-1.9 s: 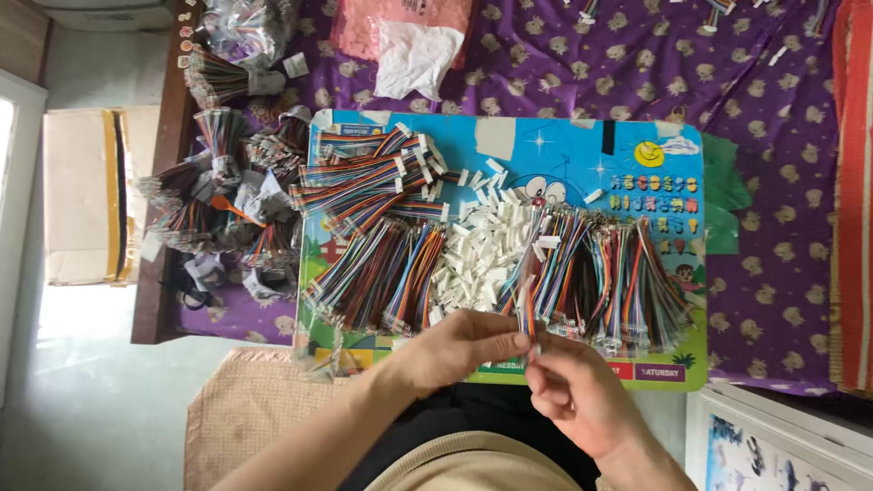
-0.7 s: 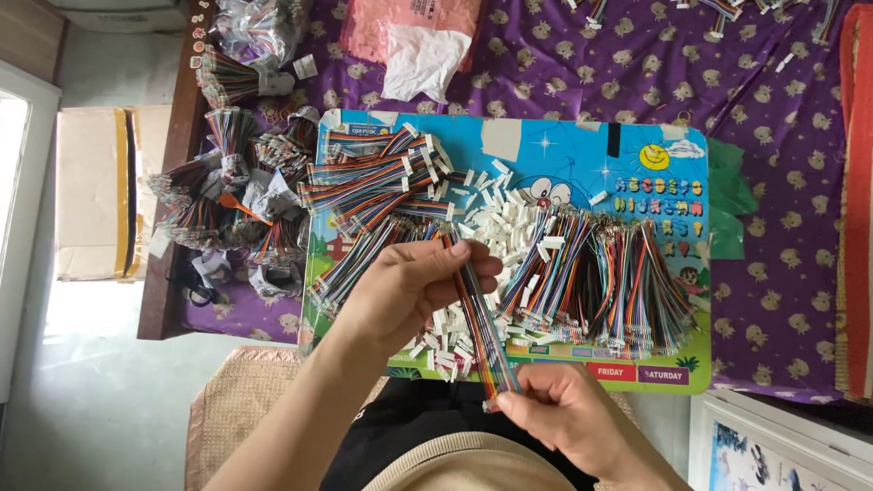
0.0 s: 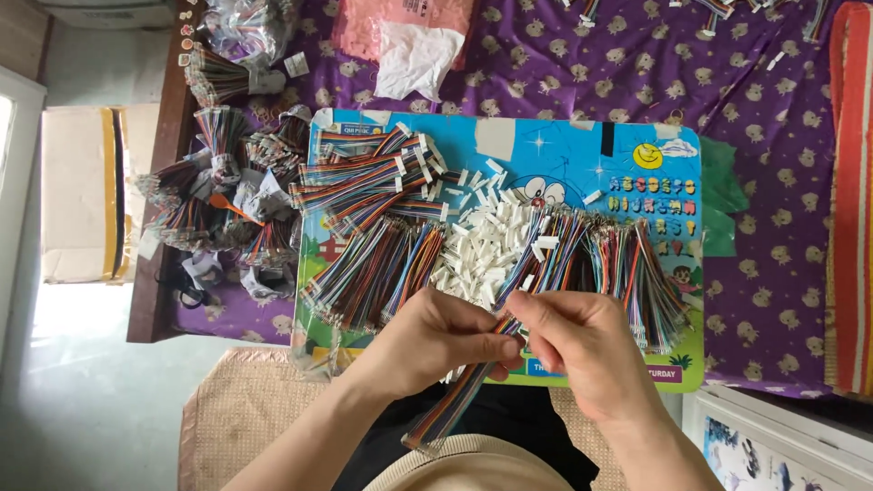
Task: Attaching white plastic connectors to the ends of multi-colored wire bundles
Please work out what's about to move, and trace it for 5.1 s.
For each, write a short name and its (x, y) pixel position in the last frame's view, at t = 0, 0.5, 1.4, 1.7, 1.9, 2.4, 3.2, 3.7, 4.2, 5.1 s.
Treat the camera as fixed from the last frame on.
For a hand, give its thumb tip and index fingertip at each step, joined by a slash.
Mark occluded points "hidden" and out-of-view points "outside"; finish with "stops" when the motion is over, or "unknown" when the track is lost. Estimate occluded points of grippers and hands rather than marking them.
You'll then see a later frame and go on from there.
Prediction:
multi-colored wire ribbon: (467, 382) (470, 392) (468, 392) (472, 387) (467, 386) (458, 391) (437, 389) (424, 394) (416, 389) (418, 379)
white plastic connector: hidden hidden hidden hidden hidden hidden (499, 329) (507, 354) (501, 360) (500, 357)
left hand: (520, 346)/(504, 374) (515, 361)/(499, 380) (521, 362)/(508, 380) (519, 347)/(529, 362) (517, 347)/(523, 368) (520, 341)/(528, 357) (490, 365)/(491, 382) (492, 384)/(490, 398) (485, 381)/(480, 397) (484, 374)/(472, 392)
right hand: (514, 303)/(521, 343) (526, 316)/(544, 351) (535, 331)/(538, 386) (524, 313)/(497, 320) (528, 312)/(503, 326) (518, 314)/(500, 317) (506, 344)/(494, 336) (518, 363)/(506, 350) (512, 369)/(501, 352) (506, 361)/(494, 348)

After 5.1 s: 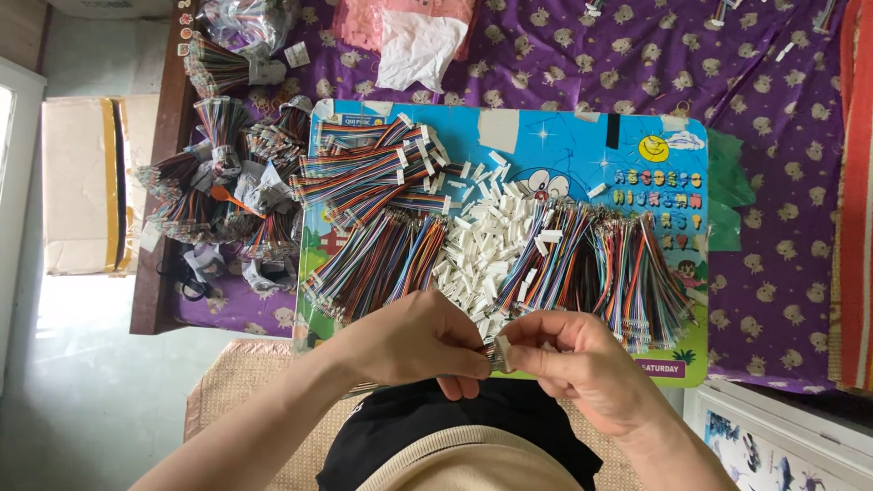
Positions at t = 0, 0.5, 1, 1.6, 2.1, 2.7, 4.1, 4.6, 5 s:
multi-colored wire ribbon: hidden hidden hidden hidden hidden hidden (439, 268) (474, 211) (471, 227)
left hand: (488, 370)/(475, 389) (486, 368)/(477, 384) (489, 365)/(481, 383) (493, 358)/(484, 383) (477, 364)/(461, 397) (466, 351)/(448, 361) (439, 283)/(466, 291) (497, 283)/(517, 277) (494, 233)/(511, 240)
right hand: (509, 357)/(497, 344) (507, 356)/(495, 344) (503, 357)/(494, 352) (506, 351)/(497, 336) (494, 371)/(486, 363) (492, 355)/(488, 339) (459, 320)/(463, 337) (489, 301)/(477, 311) (499, 304)/(503, 325)

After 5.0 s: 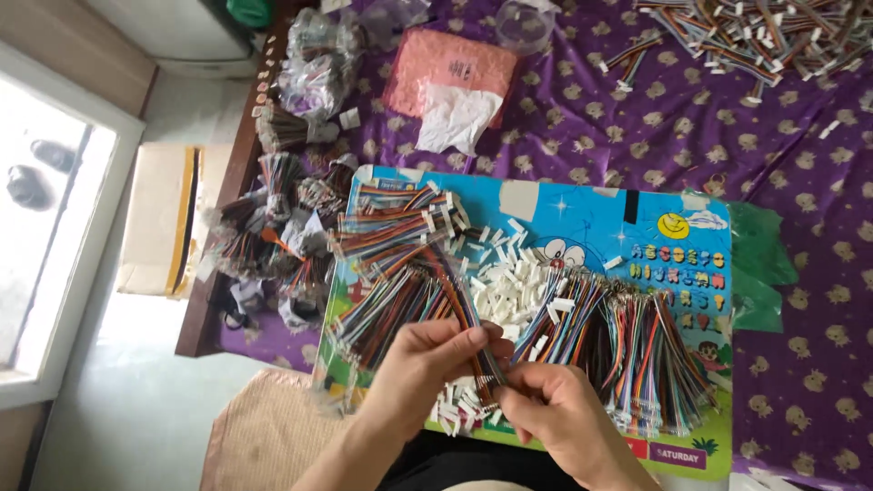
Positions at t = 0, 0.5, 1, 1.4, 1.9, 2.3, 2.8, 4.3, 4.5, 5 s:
multi-colored wire ribbon: (465, 325) (469, 418) (453, 459) (449, 479) (457, 454) (451, 462) (442, 460) (443, 452) stops
white plastic connector: hidden hidden hidden hidden (544, 418) (505, 398) (506, 417) (528, 430) stops
left hand: (485, 336)/(503, 338) (514, 368)/(514, 386) (503, 423)/(513, 429) (506, 436)/(517, 443) (502, 409)/(510, 426) (504, 451)/(508, 467) (509, 463)/(512, 470) (515, 457)/(508, 468) (517, 462)/(509, 472) (521, 454)/(511, 464)
right hand: (496, 398)/(501, 421) (532, 352)/(535, 405) (512, 376)/(491, 389) (516, 397)/(495, 406) (549, 385)/(505, 350) (520, 405)/(503, 366) (515, 437)/(498, 417) (535, 437)/(517, 425) (538, 442)/(522, 429) (539, 437)/(526, 426)

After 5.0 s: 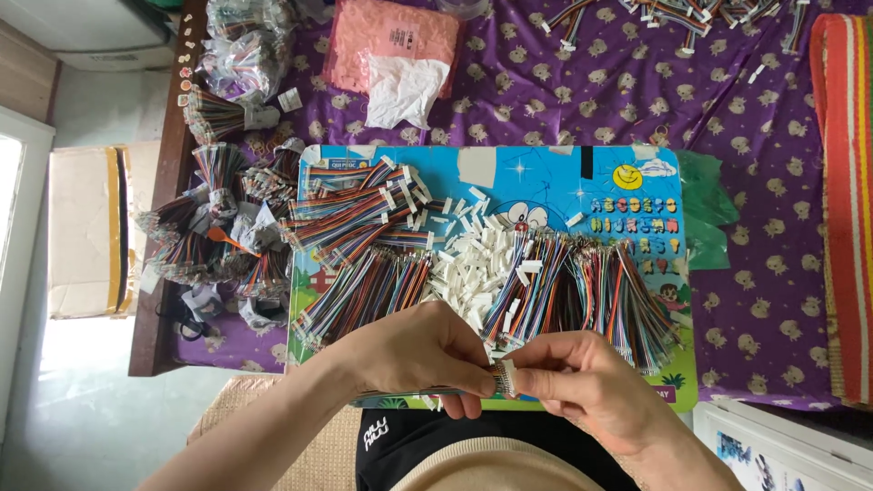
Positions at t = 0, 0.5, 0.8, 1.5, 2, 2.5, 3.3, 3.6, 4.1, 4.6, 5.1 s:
multi-colored wire ribbon: (423, 391) (427, 389) (427, 380) (420, 361) (338, 215) hidden hidden hidden hidden hidden hidden
white plastic connector: (509, 375) (503, 355) (498, 364) (491, 346) (385, 201) hidden hidden hidden hidden hidden hidden
multi-colored wire ribbon: hidden hidden hidden hidden hidden hidden (453, 289) (468, 302) (447, 363) (462, 386) (462, 388)
left hand: (494, 390)/(485, 402) (497, 375)/(489, 391) (480, 378)/(474, 405) (481, 349)/(462, 378) (380, 224)/(378, 195) (398, 314)/(375, 326) (485, 343)/(496, 357) (477, 306)/(492, 311) (473, 300)/(478, 317) (503, 346)/(506, 357) (508, 340)/(504, 361)
right hand: (513, 379)/(502, 371) (500, 364)/(490, 357) (499, 374)/(491, 376) (496, 354)/(488, 345) (512, 319)/(497, 310) (487, 338)/(470, 337) (471, 366)/(478, 391) (469, 362)/(494, 392) (530, 328)/(566, 376) (508, 297)/(509, 358) (502, 310)/(497, 332)

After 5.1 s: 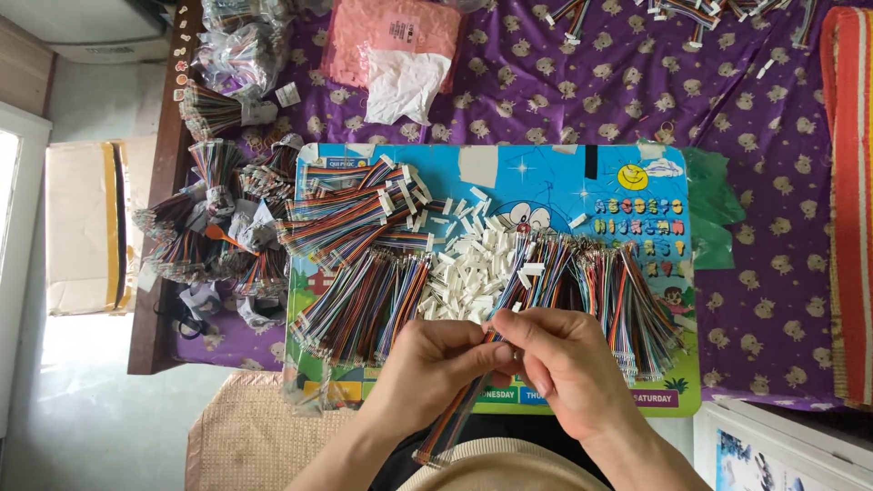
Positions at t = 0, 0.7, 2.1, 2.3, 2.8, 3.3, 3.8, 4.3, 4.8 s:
multi-colored wire ribbon: (461, 400) (438, 403) (420, 394) (418, 395) (419, 394) (418, 389) (419, 384) (422, 364) hidden
white plastic connector: hidden (502, 337) (503, 372) (502, 371) (505, 374) (497, 361) (491, 365) (495, 338) hidden
left hand: (509, 351)/(505, 372) (488, 376)/(495, 385) (483, 389)/(483, 399) (485, 386)/(480, 403) (489, 385)/(482, 400) (489, 379)/(479, 395) (477, 380)/(459, 411) (476, 348)/(463, 371) (407, 310)/(370, 309)
right hand: (503, 319)/(498, 341) (508, 346)/(486, 329) (517, 376)/(501, 364) (513, 372)/(501, 364) (514, 379)/(507, 372) (493, 369)/(486, 360) (492, 374)/(483, 375) (497, 347)/(494, 335) (517, 323)/(507, 321)

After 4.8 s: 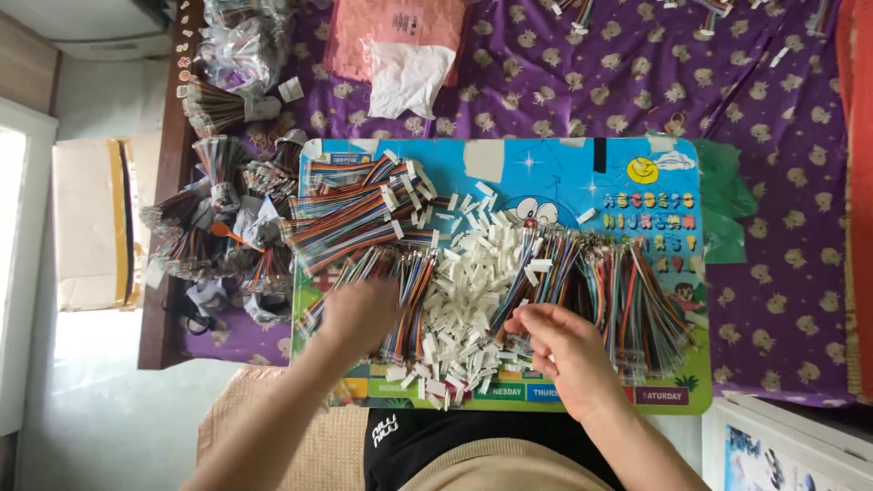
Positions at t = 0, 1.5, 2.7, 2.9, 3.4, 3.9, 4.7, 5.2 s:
multi-colored wire ribbon: hidden (466, 385) (464, 401) (467, 402) (446, 378) (433, 400) (418, 403) (414, 405)
white plastic connector: hidden hidden hidden hidden (519, 334) (493, 347) (507, 375) (504, 381)
left hand: (413, 307)/(376, 306) (511, 352)/(505, 365) (512, 369)/(511, 375) (503, 363)/(518, 377) (485, 337)/(493, 354) (489, 384)/(493, 396) (481, 398)/(480, 410) (479, 399)/(472, 411)
right hand: (524, 321)/(514, 318) (550, 303)/(505, 311) (513, 323)/(538, 395) (505, 315)/(486, 320) (522, 345)/(497, 285) (508, 379)/(497, 364) (518, 375)/(505, 362) (514, 384)/(502, 369)

